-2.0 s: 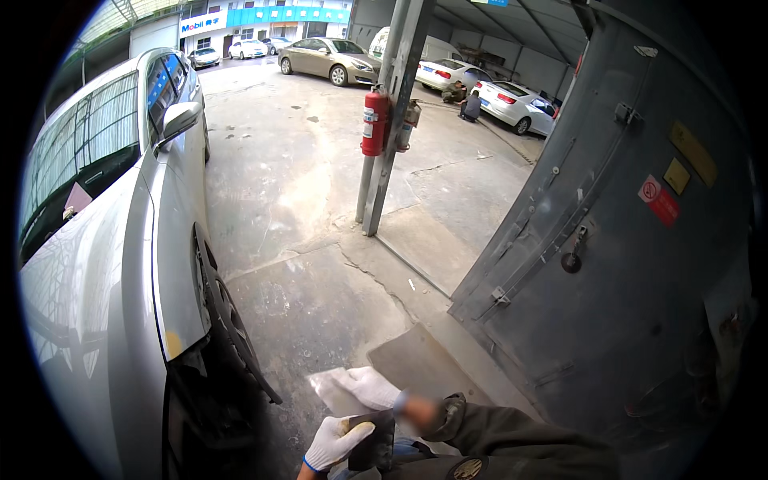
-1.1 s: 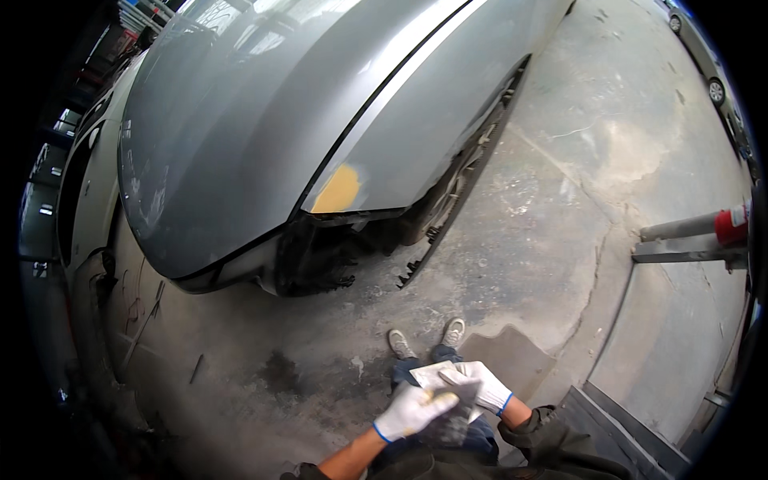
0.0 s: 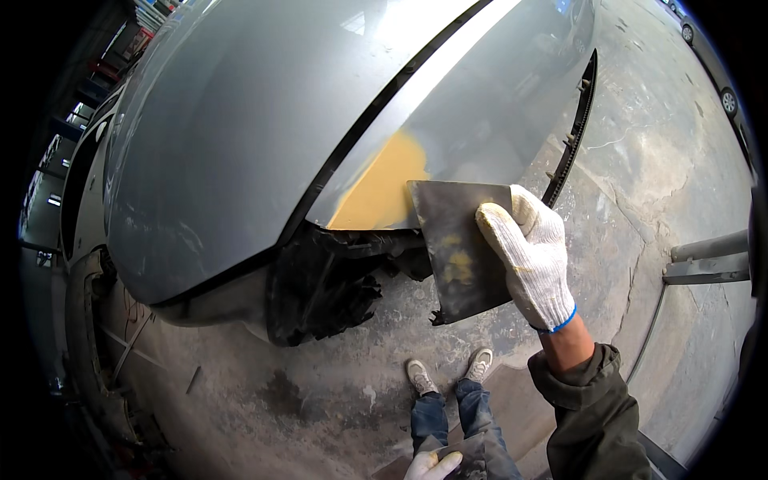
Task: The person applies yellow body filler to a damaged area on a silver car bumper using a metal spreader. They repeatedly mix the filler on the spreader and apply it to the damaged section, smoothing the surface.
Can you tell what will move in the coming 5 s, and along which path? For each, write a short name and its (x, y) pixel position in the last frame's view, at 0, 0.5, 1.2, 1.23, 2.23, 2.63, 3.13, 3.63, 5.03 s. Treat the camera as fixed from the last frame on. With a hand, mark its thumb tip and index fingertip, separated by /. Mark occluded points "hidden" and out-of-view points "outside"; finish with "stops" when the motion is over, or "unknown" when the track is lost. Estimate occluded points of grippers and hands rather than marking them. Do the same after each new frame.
dark metal spreader: (463, 247) (461, 246) (460, 246) (460, 246) (447, 259) (391, 433) hidden hidden (99, 160)
grey metal mixing plate: (468, 463) (467, 460) (464, 456) (464, 456) (461, 450) (418, 479) (229, 466) (129, 383) (96, 170)
left hand: (456, 449)/(457, 459) (453, 449)/(440, 467) (451, 448)/(451, 460) (452, 447)/(452, 459) (451, 441)/(460, 446) (388, 466)/(404, 459) (202, 447)/(224, 441) (122, 378)/(134, 374) (103, 172)/(104, 176)
right hand: (478, 210)/(472, 209) (475, 210)/(470, 205) (476, 209)/(469, 206) (475, 210)/(469, 205) (457, 231)/(459, 226) (410, 420)/(429, 426) (223, 423)/(233, 435) (129, 379)/(147, 399) (95, 168)/(99, 169)

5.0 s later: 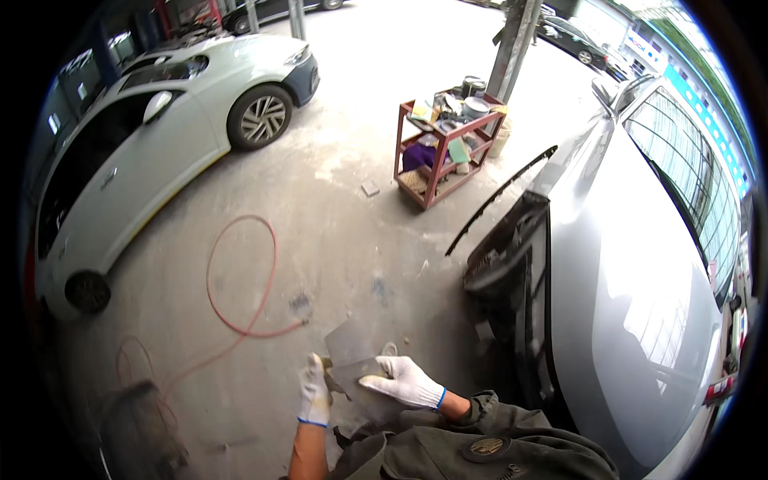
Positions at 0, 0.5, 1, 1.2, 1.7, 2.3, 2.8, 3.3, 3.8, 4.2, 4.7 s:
dark metal spreader: (348, 342) (317, 207) (326, 102) (321, 82) (349, 58) (400, 48) (428, 48) (444, 44) stops
grey metal mixing plate: (370, 389) (344, 181) (345, 100) (341, 85) (349, 60) (395, 48) (423, 47) (438, 44) stops
round metal filler can lid: (475, 82) (475, 82) (475, 82) (475, 82) (475, 82) (475, 82) (475, 82) (475, 82) (475, 82) (475, 82) (475, 97)
white hardener tube: hidden (475, 82) (475, 82) (475, 82) (475, 82) (475, 82) (482, 100) (479, 152) (476, 149) (476, 98) (474, 107)
left hand: (320, 356)/(330, 369) (310, 201)/(319, 207) (315, 101)/(321, 106) (321, 79)/(321, 83) (344, 47)/(347, 55) (394, 45)/(397, 48) (423, 43)/(424, 48) (439, 40)/(440, 47) stops
right hand: (364, 381)/(360, 375) (342, 178)/(340, 180) (345, 94)/(345, 100) (341, 77)/(344, 86) (351, 59)/(343, 67) (422, 65)/(421, 70) (475, 98)/(477, 105) (486, 152)/(481, 154) (475, 148)/(470, 149) (468, 88)/(472, 91) (461, 95)/(464, 96)

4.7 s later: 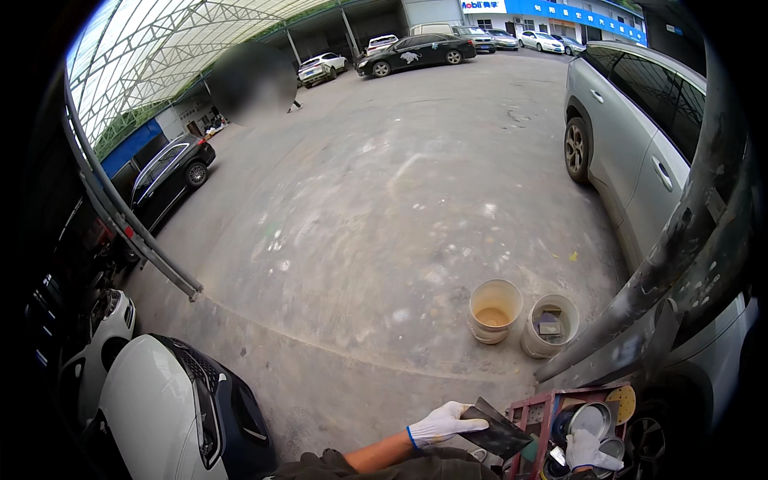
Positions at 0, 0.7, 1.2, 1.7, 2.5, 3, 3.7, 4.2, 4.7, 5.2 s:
dark metal spreader: (499, 416) (502, 416) (490, 420) (511, 429) (521, 433) (513, 453) hidden hidden (600, 429) (576, 450)
grey metal mixing plate: (492, 434) (493, 434) (481, 432) (497, 443) (506, 448) (492, 472) (495, 455) (498, 464) (498, 436) (537, 440)
round metal filler can lid: (590, 422) (596, 428) outside (582, 476) (586, 477) (578, 479) stops
left hand: (485, 426)/(489, 421) (486, 425)/(490, 421) (472, 419)/(474, 417) (492, 432)/(496, 430) (499, 440)/(507, 436) (487, 463)/(494, 458) (495, 452)/(499, 437) (498, 452)/(506, 438) (488, 423)/(493, 423) (537, 407)/(533, 413)
right hand: (568, 439)/(574, 439) (584, 438)/(587, 439) outside (583, 479)/(586, 474) (594, 469)/(601, 461) (518, 468)/(523, 455) (582, 416)/(581, 414) (574, 422)/(574, 423) (604, 434)/(605, 427) (580, 476)/(589, 463)

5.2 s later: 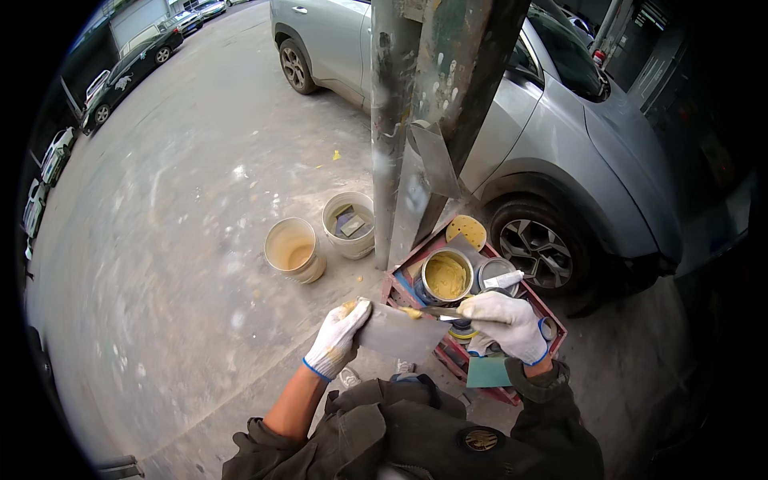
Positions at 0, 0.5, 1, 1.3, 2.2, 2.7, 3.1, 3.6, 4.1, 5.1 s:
dark metal spreader: (442, 313) (452, 289) hidden hidden (422, 322) (422, 304) (419, 299) (421, 301) (423, 302) (333, 309)
grey metal mixing plate: (398, 332) (371, 332) (338, 368) (332, 379) (387, 336) (353, 333) (330, 331) (376, 363) (387, 338) (350, 341)
left hand: (366, 309)/(369, 315) (337, 307)/(341, 311) (299, 354)/(303, 355) (292, 368)/(297, 369) (352, 307)/(355, 312) (314, 316)/(319, 313) (289, 310)/(300, 310) (348, 325)/(358, 324) (355, 310)/(360, 314) (313, 323)/(317, 324)
right hand: (475, 328)/(468, 313) (485, 298)/(474, 291) (444, 270)/(444, 268) (440, 271)/(442, 272) (462, 347)/(454, 329) (452, 316)/(444, 300) (439, 299)/(429, 282) (416, 347)/(395, 342) (441, 314)/(433, 310) (506, 304)/(504, 302)

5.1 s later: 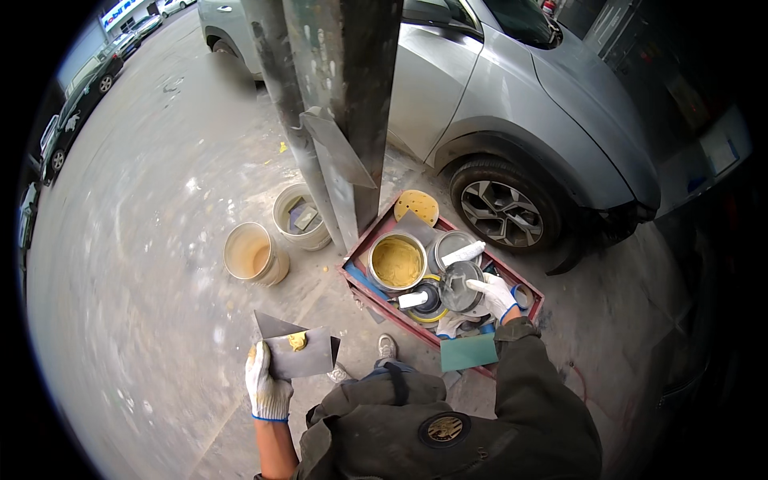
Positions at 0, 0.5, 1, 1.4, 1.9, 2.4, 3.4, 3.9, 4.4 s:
dark metal spreader: (276, 325) (269, 338) (271, 346) (276, 339) (261, 355) (253, 338) (294, 306) (291, 316) (291, 320)
grey metal mixing plate: (299, 354) (293, 365) (296, 372) (299, 366) (286, 380) (275, 362) (310, 335) (311, 345) (312, 347)
round metal filler can lid: (461, 286) (406, 249) (393, 260) stops
white hardener tube: (463, 253) (463, 253) (463, 253) (463, 253) (465, 255) (450, 261) (353, 388) (347, 397) (348, 396)
left hand: (259, 343)/(264, 342) (254, 357)/(257, 356) (257, 364)/(260, 361) (261, 358)/(263, 357) (248, 378)/(251, 374) (238, 355)/(243, 351) (275, 333)/(278, 325) (275, 345)/(276, 335) (279, 351)/(278, 339)
right hand: (468, 281)/(467, 277) (398, 280)/(398, 268) (387, 289)/(386, 276) (390, 282)/(391, 267) (464, 250)/(492, 249) (455, 257)/(459, 243) (348, 364)/(346, 354) (342, 365)/(335, 354) (342, 362)/(336, 357)

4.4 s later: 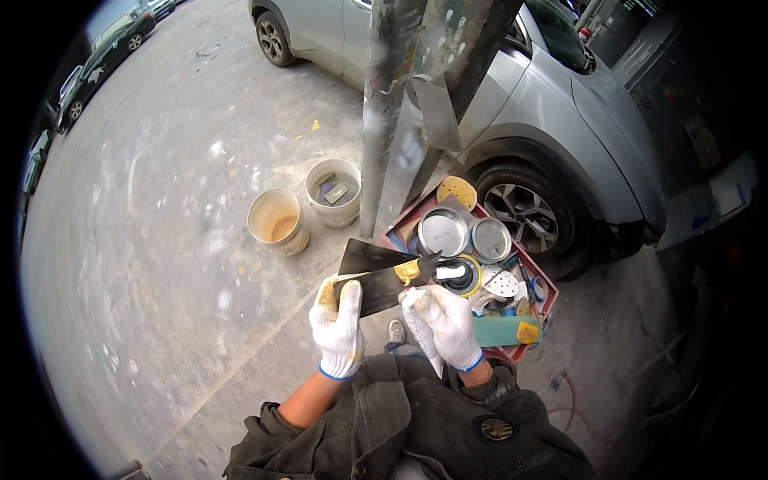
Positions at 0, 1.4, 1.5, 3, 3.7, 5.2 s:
dark metal spreader: (370, 257) (372, 266) (372, 266) (380, 275) (384, 273) (464, 342)
grey metal mixing plate: (386, 286) (391, 296) (391, 296) (406, 301) (405, 295) (445, 377)
white hardener tube: (424, 332) (426, 331) (426, 331) (430, 334) (443, 326) (496, 253)
left hand: (350, 287)/(350, 276) (360, 296)/(359, 286) (360, 297)/(360, 286) (355, 302)/(358, 291) (358, 297)/(361, 286) (431, 339)/(428, 338)
right hand: (418, 300)/(406, 299) (430, 300)/(415, 306) (430, 300)/(416, 306) (431, 320)/(426, 314) (435, 301)/(424, 306) (477, 344)/(463, 329)

